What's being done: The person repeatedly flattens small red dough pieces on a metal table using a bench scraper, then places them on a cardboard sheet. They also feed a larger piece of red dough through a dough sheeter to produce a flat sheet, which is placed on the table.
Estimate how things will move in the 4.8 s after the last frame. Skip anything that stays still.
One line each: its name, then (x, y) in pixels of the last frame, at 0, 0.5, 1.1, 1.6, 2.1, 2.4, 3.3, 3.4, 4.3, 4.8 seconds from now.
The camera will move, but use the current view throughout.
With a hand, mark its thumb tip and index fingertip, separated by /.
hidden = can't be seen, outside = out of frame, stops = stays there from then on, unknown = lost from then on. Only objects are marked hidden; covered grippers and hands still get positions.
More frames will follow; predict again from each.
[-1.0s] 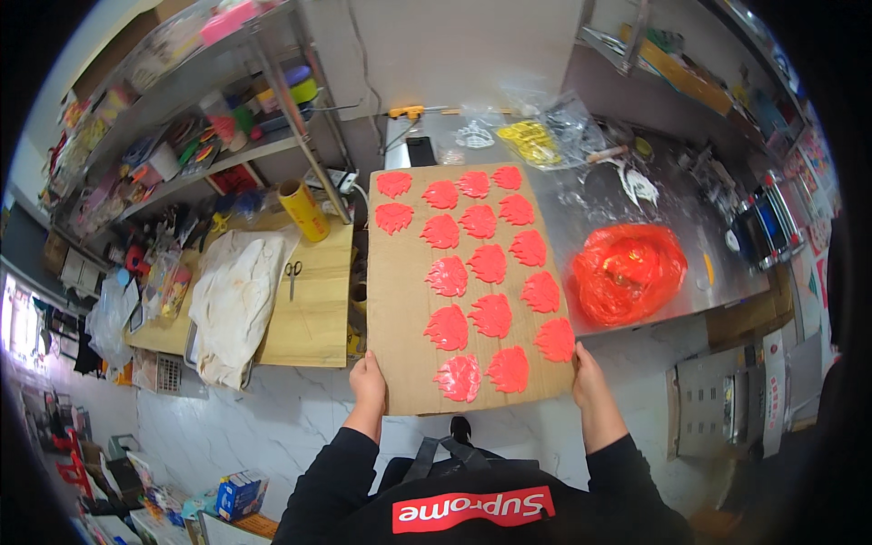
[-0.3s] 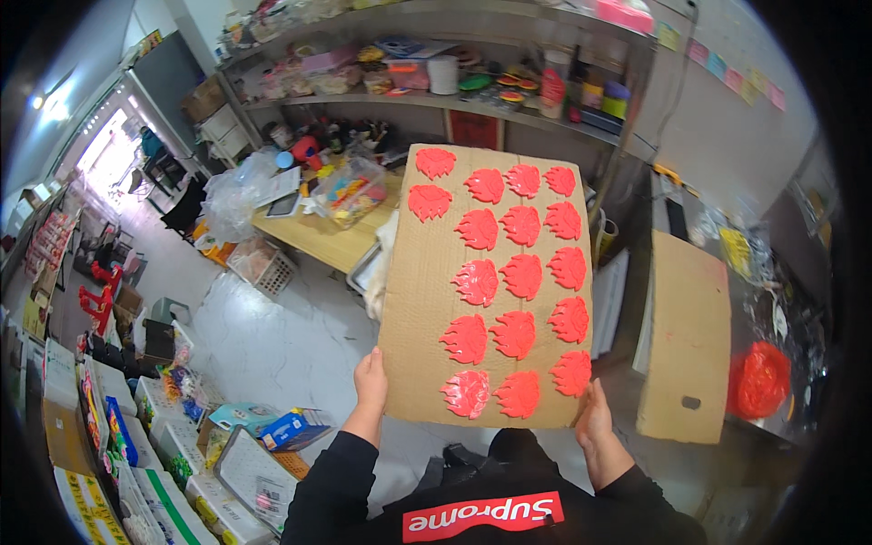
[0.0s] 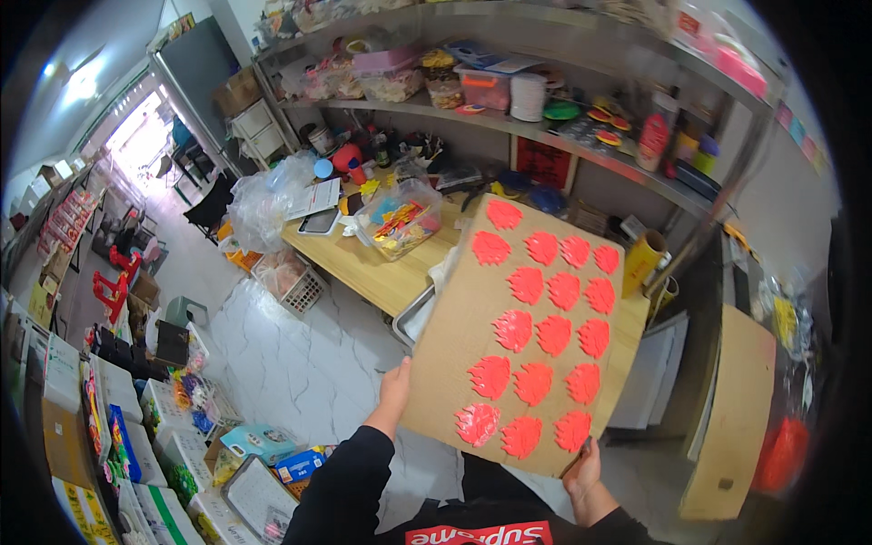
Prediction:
left hand: (407, 360)/(413, 370) (424, 325)/(420, 335) (336, 424)/(343, 428) (342, 393)/(345, 398) (344, 448)/(339, 441) (386, 447)/(387, 439) (397, 516)/(401, 521) (437, 450)/(447, 440) (577, 541)/(574, 529) outside
right hand: (596, 435)/(571, 430) (556, 432)/(543, 439) (418, 413)/(400, 411) (412, 531)/(410, 517) outside outside outside outside outside outside

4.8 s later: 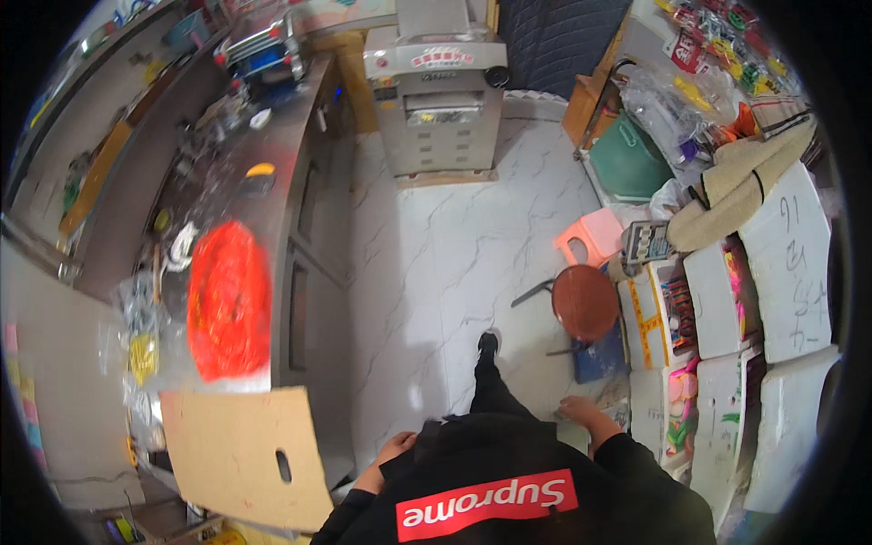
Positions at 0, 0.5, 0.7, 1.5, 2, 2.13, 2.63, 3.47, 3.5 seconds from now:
blue-grey quilted door curtain: (556, 41) (556, 41) (556, 41) (556, 41) (556, 41) (556, 41) outside (590, 13) (589, 11)
left hand: (415, 439)/(413, 432) (456, 290)/(447, 290) (449, 248)/(440, 253) (561, 107)/(556, 112) (551, 64)/(547, 69) (545, 54)/(540, 57) (546, 0)/outside outside outside
right hand: (556, 414)/(558, 408) (575, 271)/(573, 274) (559, 236)/(559, 241) (593, 113)/(592, 120) (577, 59)/(576, 64) (573, 51)/(572, 57) (547, 14)/(546, 15) stops

